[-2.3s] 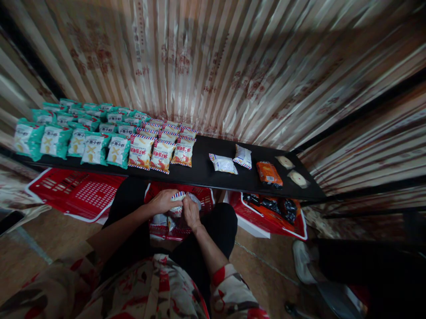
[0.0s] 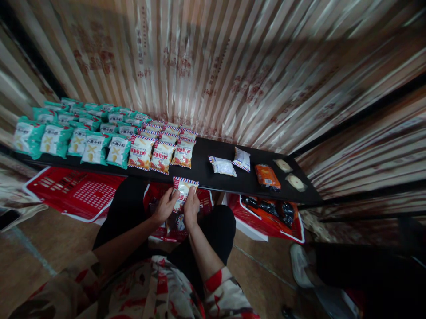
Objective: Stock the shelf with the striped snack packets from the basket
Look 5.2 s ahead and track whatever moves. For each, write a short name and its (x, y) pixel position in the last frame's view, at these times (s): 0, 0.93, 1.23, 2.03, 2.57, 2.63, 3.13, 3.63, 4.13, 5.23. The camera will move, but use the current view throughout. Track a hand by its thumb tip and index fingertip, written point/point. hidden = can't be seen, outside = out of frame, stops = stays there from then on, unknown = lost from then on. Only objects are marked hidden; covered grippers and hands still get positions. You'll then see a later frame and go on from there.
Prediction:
striped red and white snack packet: (183, 193) (182, 187) (185, 185) (189, 178) (190, 170) (190, 169) (189, 162) (187, 159) stops
left hand: (179, 192)/(180, 189) (177, 183)/(176, 184) (179, 181)/(179, 184) (182, 187)/(181, 179) (180, 179)/(179, 172) (181, 178)/(180, 171) (178, 181)/(180, 168) (177, 180)/(181, 168) (177, 179)/(180, 168) (170, 181)/(174, 169)
right hand: (194, 190)/(185, 190) (191, 189)/(184, 190) (191, 188)/(187, 188) (197, 181)/(194, 179) (193, 174)/(193, 172) (193, 173)/(193, 171) (192, 166)/(192, 164) (190, 163)/(189, 161) (190, 162)/(192, 159) (187, 162)/(194, 157)

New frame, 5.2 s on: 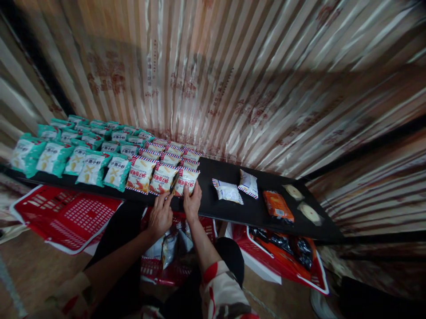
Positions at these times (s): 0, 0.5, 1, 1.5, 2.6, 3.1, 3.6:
left hand: (168, 208)/(174, 195) (169, 206)/(175, 192) (176, 208)/(183, 196) (177, 206)/(185, 194) (181, 203)/(190, 193) stops
right hand: (188, 187)/(196, 180) (186, 186)/(194, 180) (190, 185)/(194, 180) (196, 180)/(195, 175) (207, 166)/(196, 163) (208, 163)/(200, 160) (207, 159)/(197, 156)

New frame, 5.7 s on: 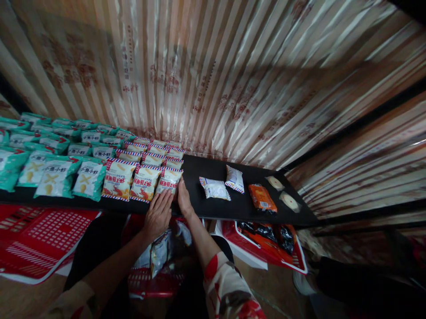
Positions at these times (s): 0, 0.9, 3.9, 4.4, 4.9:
striped red and white snack packet: hidden (175, 235) (168, 252) stops
left hand: (168, 211)/(174, 196) (168, 241)/(174, 236) (176, 284)/(179, 258) (164, 277)/(175, 256) (165, 261)/(167, 249)

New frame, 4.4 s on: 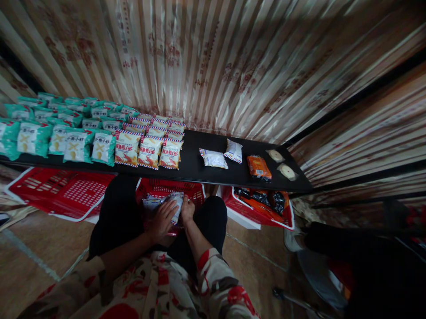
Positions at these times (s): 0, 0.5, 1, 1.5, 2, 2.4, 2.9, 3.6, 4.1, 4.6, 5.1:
striped red and white snack packet: (174, 206) (173, 206) (169, 208) (171, 204) (176, 200) (177, 197) (179, 193) (179, 192) (182, 193) (182, 192) (189, 187)
left hand: (171, 222)/(179, 208) (171, 212)/(173, 204) (171, 200)/(169, 201) (175, 194)/(171, 198) (177, 191)/(176, 191) (177, 193)/(175, 191) (176, 196)/(173, 187) (170, 190)/(174, 192) (175, 192)/(178, 194) (174, 190)/(176, 193) (180, 184)/(182, 187)
right hand: (186, 196)/(183, 202) (184, 198)/(182, 203) (176, 198)/(171, 203) (176, 198)/(174, 199) (184, 193)/(180, 196) (186, 191)/(181, 194) (189, 188)/(181, 189) (181, 195)/(180, 189) (186, 195)/(184, 191) (182, 197)/(185, 188) (190, 191)/(194, 182)

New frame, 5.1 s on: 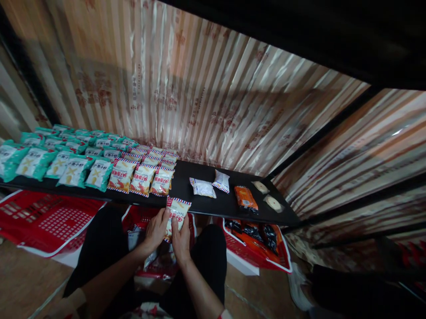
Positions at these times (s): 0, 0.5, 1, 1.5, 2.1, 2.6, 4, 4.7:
striped red and white snack packet: (176, 214) (188, 194) (196, 171) (193, 160) (189, 158) (188, 158) (184, 157) (185, 160)
left hand: (168, 212)/(170, 215) (179, 192)/(180, 196) (189, 170)/(189, 175) (187, 166)/(186, 165) (185, 172)/(185, 165) (184, 171)/(183, 165) (187, 167)/(186, 166) (201, 194)/(202, 190)
right hand: (176, 218)/(181, 209) (190, 198)/(194, 192) (198, 173)/(201, 171) (195, 162)/(196, 163) (191, 160)/(192, 161) (189, 162)/(195, 160) (190, 165)/(191, 161) (207, 189)/(204, 186)

